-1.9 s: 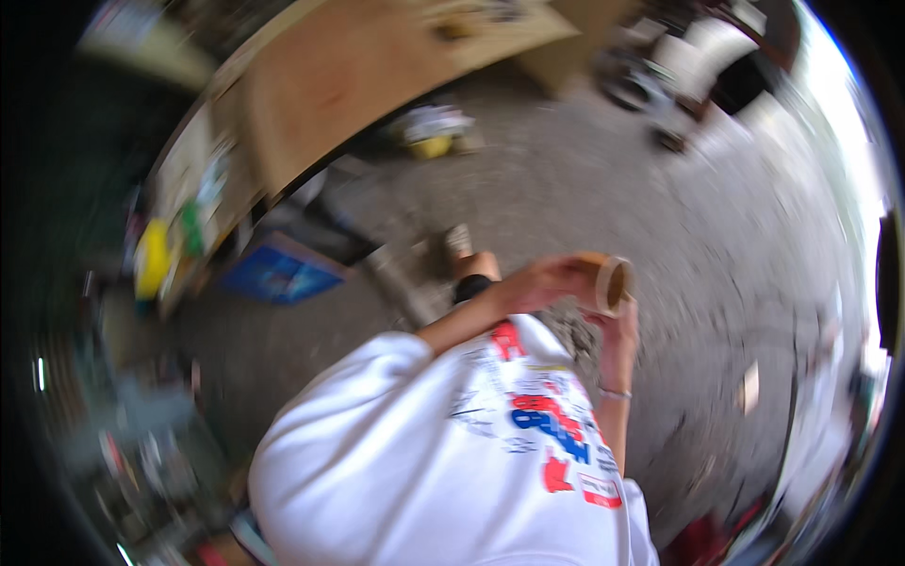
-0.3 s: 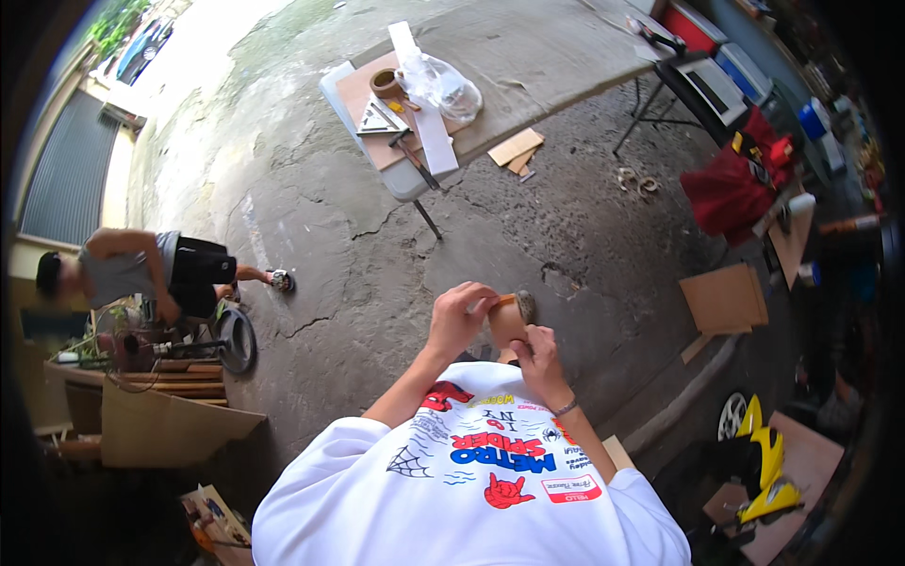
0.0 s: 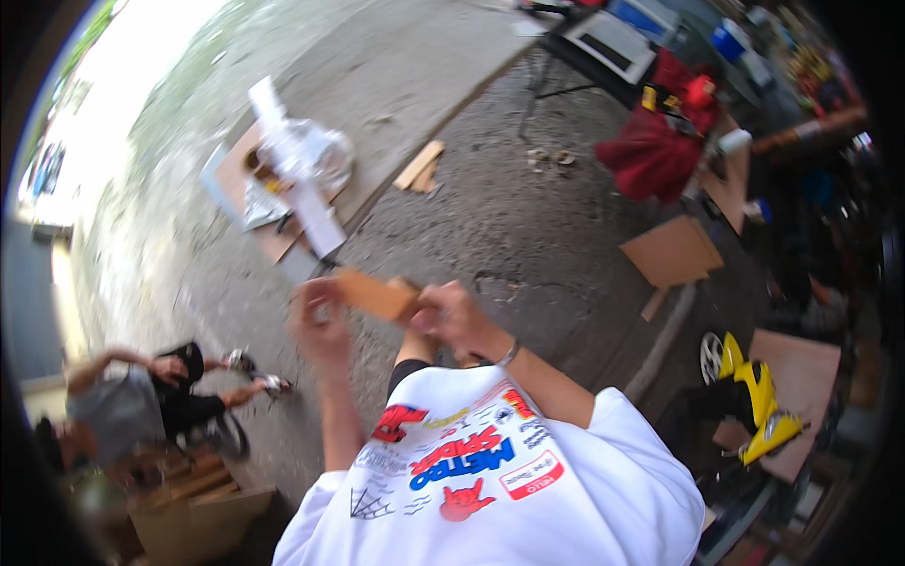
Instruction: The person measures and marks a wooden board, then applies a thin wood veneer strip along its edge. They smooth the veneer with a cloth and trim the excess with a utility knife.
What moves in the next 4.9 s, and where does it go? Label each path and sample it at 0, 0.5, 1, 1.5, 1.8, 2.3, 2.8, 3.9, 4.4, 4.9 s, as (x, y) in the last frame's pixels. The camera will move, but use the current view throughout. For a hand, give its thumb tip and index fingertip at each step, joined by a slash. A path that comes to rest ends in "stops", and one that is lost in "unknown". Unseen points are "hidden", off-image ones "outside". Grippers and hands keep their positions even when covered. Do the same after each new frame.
roll of brown veneer tape: (400, 301) (432, 177) (467, 118) (596, 86) (567, 87) (551, 95) (553, 115) hidden (541, 555) outside
yellow utility knife: hidden (673, 104) (673, 104) (673, 104) (668, 120) (684, 115) (691, 138) hidden (432, 417) (387, 550)
black and yellow tape measure: hidden (687, 124) (687, 124) (687, 124) (683, 127) (676, 131) (679, 141) hidden hidden (395, 560)
left hand: (340, 296)/(338, 292) (356, 140)/(357, 130) (399, 52)/(402, 48) (548, 86)/(551, 80) (565, 100)/(567, 95) (543, 111)/(541, 107) (554, 129)/(552, 126) (560, 460)/(558, 463) (550, 558)/(551, 559) outside
right hand: (415, 324)/(425, 316) (440, 203)/(454, 208) (468, 169)/(479, 161) (665, 97)/(665, 104) (664, 116)/(678, 122) (677, 111)/(681, 118) (681, 135)/(690, 138) (569, 267)/(566, 259) (448, 409)/(441, 398) (399, 545)/(380, 537)

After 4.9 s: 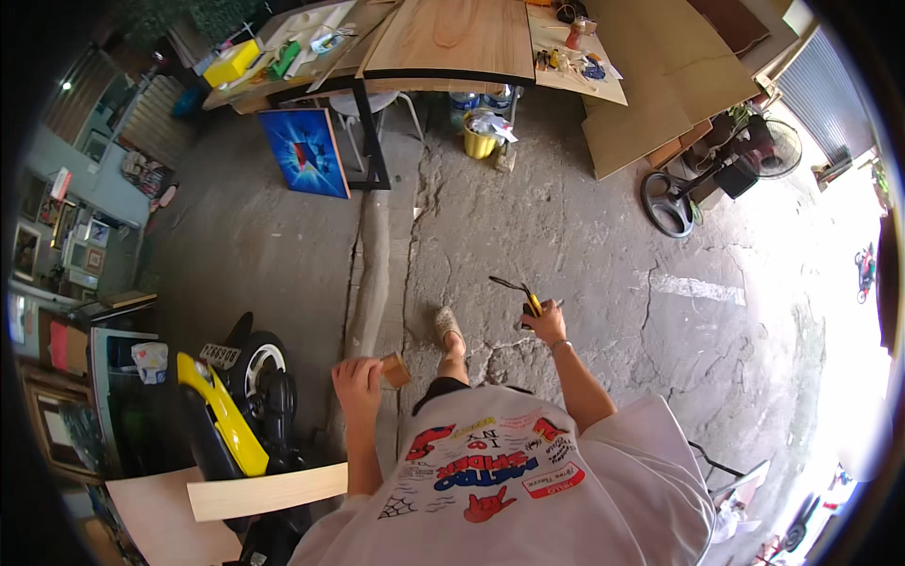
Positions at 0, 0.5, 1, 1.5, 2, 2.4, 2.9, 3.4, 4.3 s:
roll of brown veneer tape: (394, 371) (436, 116) (486, 20) (508, 0) (508, 24) (534, 20) (539, 16) (538, 13) (541, 24)
yellow utility knife: (534, 304) (599, 159) (575, 79) (605, 89) (600, 84) stops
black and yellow tape measure: (530, 314) (589, 153) (569, 71) stops
left hand: (378, 364)/(374, 364) (420, 128)/(418, 122) (457, 19)/(458, 12) outside outside outside outside outside outside
right hand: (523, 320)/(545, 308) (581, 160)/(600, 168) (571, 81)/(587, 83) (597, 89)/(610, 93) (505, 54)/(503, 51) (515, 55)/(521, 67) (519, 61)/(523, 71) (524, 70)/(528, 77) (537, 73)/(543, 82)

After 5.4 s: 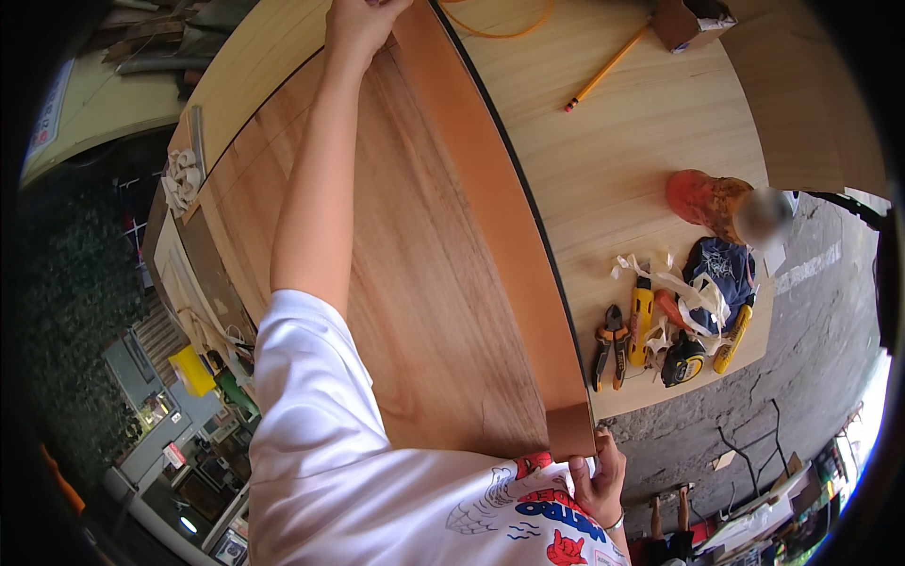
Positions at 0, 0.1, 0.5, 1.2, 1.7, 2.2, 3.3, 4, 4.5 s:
roll of brown veneer tape: (570, 430) (571, 425) (583, 408) (579, 405) (560, 405) (570, 404) (566, 405) (576, 445) (581, 473)
right hand: (570, 456)/(578, 447) (570, 452)/(578, 443) (574, 442)/(585, 432) (568, 439)/(583, 432) (551, 435)/(564, 431) (559, 434)/(573, 427) (561, 433)/(576, 416) (558, 462)/(571, 462) (558, 473)/(572, 484)

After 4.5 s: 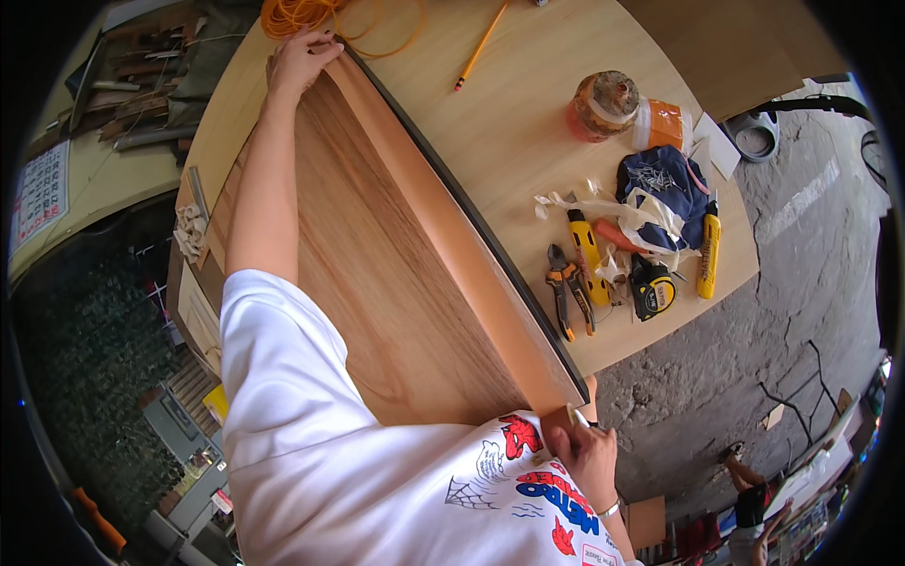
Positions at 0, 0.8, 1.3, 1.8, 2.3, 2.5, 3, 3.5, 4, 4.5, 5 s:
roll of brown veneer tape: (563, 426) (580, 430) (583, 442) (566, 424) (565, 430) (565, 433) (569, 436) (574, 437) (567, 428) (573, 434) (574, 433)
right hand: (555, 438)/(573, 449) (577, 438)/(595, 445) (583, 457)/(596, 461) (566, 443)/(578, 440) (561, 438)/(576, 449) (558, 439)/(573, 449) (564, 447)/(578, 453) (568, 442)/(581, 451) stops

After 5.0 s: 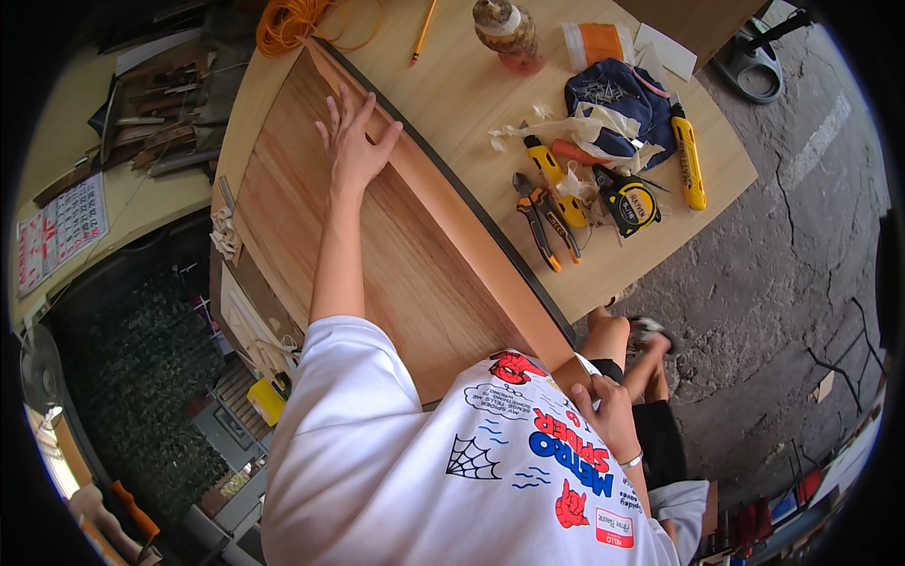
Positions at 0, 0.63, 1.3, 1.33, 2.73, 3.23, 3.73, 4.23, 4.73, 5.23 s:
left hand: (402, 127)/(373, 93) (426, 156)/(393, 115) (426, 161)/(398, 124) (426, 161)/(398, 124) (422, 153)/(396, 118) (436, 166)/(410, 130) (457, 193)/(422, 150) (487, 223)/(448, 175) (500, 255)/(473, 213) (507, 259)/(476, 213)

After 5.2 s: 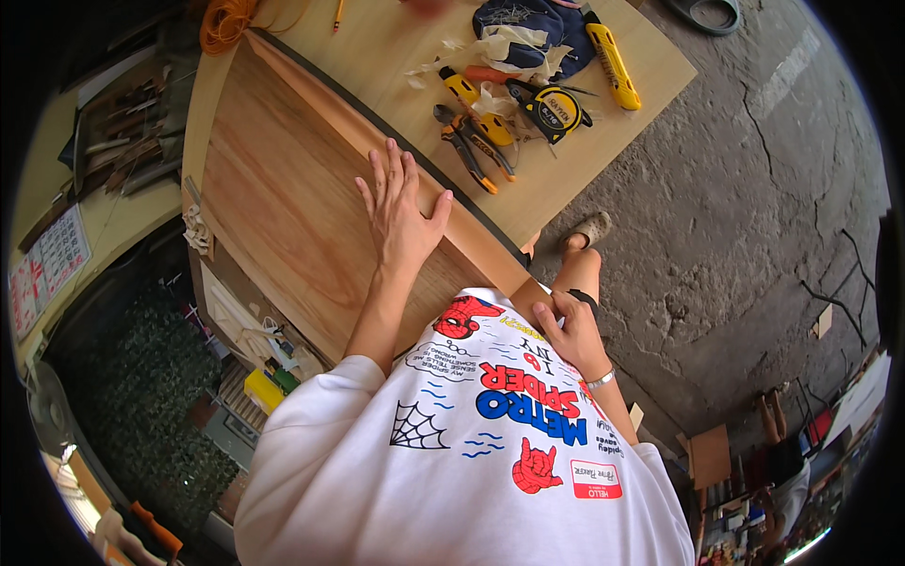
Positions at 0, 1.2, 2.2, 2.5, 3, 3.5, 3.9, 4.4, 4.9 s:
roll of brown veneer tape: (532, 300) (532, 300) (531, 284) (537, 276) (544, 278) (543, 302) (548, 298) (546, 301) (547, 311)
left hand: (446, 193)/(409, 153) (449, 190)/(387, 150) (441, 232)/(434, 229) (505, 282)/(529, 284) (497, 275)/(506, 260) (505, 294)/(518, 288) (501, 294)/(512, 285) (499, 292)/(510, 281) (509, 297)/(520, 290)
right hand: (537, 306)/(554, 318) (535, 306)/(553, 319) (537, 298)/(551, 300) (554, 244)/(554, 238) (525, 234)/(533, 233) (440, 156)/(448, 155) (466, 184)/(478, 184) (525, 247)/(528, 245) (467, 188)/(473, 191)

